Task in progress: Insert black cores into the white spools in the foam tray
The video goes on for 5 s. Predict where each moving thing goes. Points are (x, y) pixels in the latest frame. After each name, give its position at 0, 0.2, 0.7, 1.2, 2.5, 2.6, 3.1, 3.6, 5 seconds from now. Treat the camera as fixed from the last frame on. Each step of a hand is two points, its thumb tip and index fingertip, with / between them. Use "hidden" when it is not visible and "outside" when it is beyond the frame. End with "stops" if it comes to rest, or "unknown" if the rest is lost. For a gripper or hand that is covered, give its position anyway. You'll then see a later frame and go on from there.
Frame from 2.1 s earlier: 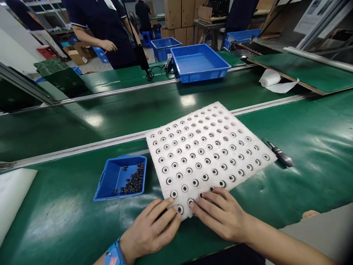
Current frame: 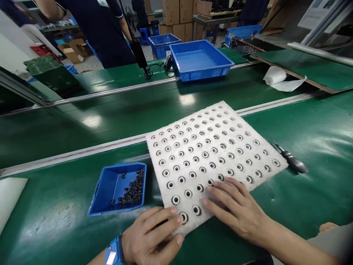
left hand: (173, 229)/(177, 239) (173, 237)/(169, 224) (173, 207)/(178, 204) (172, 204)/(181, 202) (170, 205)/(180, 204) (170, 205)/(180, 204) (170, 205)/(178, 206) (176, 218)/(181, 220) (172, 196)/(182, 194)
right hand: (222, 207)/(203, 203) (218, 205)/(204, 198) (217, 205)/(204, 202) (203, 218)/(194, 213) (205, 213)/(189, 197) (204, 214)/(188, 198) (203, 227)/(198, 217) (208, 225)/(201, 211) (197, 214)/(186, 208)

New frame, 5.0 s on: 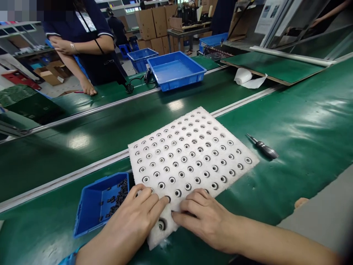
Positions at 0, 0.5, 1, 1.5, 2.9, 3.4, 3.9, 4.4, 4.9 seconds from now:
white foam tray with holes and spools: (189, 165) (188, 167) (185, 171) (189, 161) (189, 165) (188, 166) (190, 170) stops
left hand: (160, 205)/(170, 200) (152, 207)/(166, 207) (153, 233)/(168, 222) (176, 237)/(185, 217) (176, 234)/(176, 224) (175, 231)/(175, 228) unknown
right hand: (186, 218)/(175, 214) (227, 206)/(224, 201) (219, 202)/(210, 202) (219, 205)/(203, 202) (195, 218)/(190, 218) (201, 220)/(193, 214) (206, 216)/(196, 217) (203, 220)/(198, 220) (196, 226)/(196, 219)

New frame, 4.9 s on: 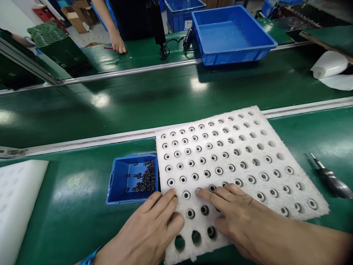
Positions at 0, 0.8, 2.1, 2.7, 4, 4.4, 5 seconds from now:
white foam tray with holes and spools: (229, 174) (231, 175) (224, 170) (223, 169) (231, 165) (229, 178) (233, 182)
left hand: (177, 230)/(176, 222) (175, 233)/(188, 220) (190, 223)/(187, 221) (184, 216)/(185, 218) unknown
right hand: (220, 232)/(226, 230) (225, 233)/(229, 232) (244, 231)/(239, 230) (245, 226)/(231, 209) (250, 229)/(232, 221) (245, 223)/(240, 234) (247, 221)/(243, 229)

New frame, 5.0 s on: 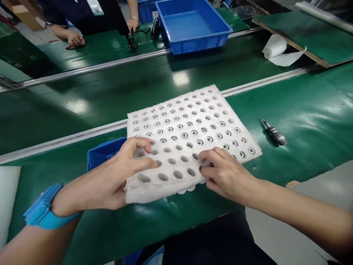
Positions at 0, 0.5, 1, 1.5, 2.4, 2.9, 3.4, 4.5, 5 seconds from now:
white foam tray with holes and spools: (189, 140) (188, 136) (191, 138) (195, 143) (192, 141) stops
bunch of white spools: hidden (178, 189) (188, 184) (162, 223) (147, 237) (151, 255) (154, 245) (158, 225) (159, 224)
dark-handled screwdriver tool: (274, 134) (274, 134) (274, 134) (274, 134) (274, 134) (274, 134) (274, 134) (274, 129) (239, 220)
left hand: (142, 183)/(158, 166) (139, 176)/(124, 159) (196, 193)/(188, 162) (171, 247)/(167, 204) (83, 260)/(143, 226) outside/(143, 226) outside/(146, 232) (139, 227)/(133, 203) (133, 231)/(126, 212)
right hand: (210, 173)/(207, 179) (216, 166)/(205, 164) (215, 167)/(204, 163) (211, 177)/(202, 177) (169, 199)/(157, 195) (188, 209)/(163, 199) (189, 208)/(167, 197) (262, 127)/(270, 119) (234, 223)/(226, 215)

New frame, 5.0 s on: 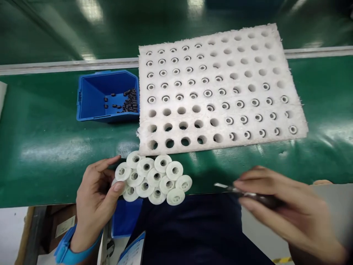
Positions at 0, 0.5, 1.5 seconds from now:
dark-handled screwdriver tool: (256, 197) (225, 197) (172, 188)
left hand: (122, 178)/(118, 159) (123, 182)/(118, 159) (133, 182)/(124, 161)
right hand: (245, 199)/(241, 188) (216, 199)/(216, 193) (187, 195)/(187, 206)

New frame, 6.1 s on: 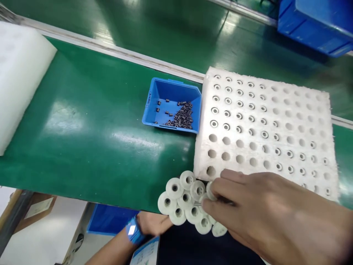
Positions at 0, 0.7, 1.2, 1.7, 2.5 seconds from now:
bunch of white spools: (193, 202) (196, 205) (192, 203) (192, 203) (206, 210)
left hand: (172, 215)/(170, 204) (196, 227)/(167, 176) (193, 223)/(167, 177) (195, 225)/(165, 174) (202, 228)/(181, 191)
right hand: (218, 214)/(226, 221) (209, 229)/(228, 240) unknown

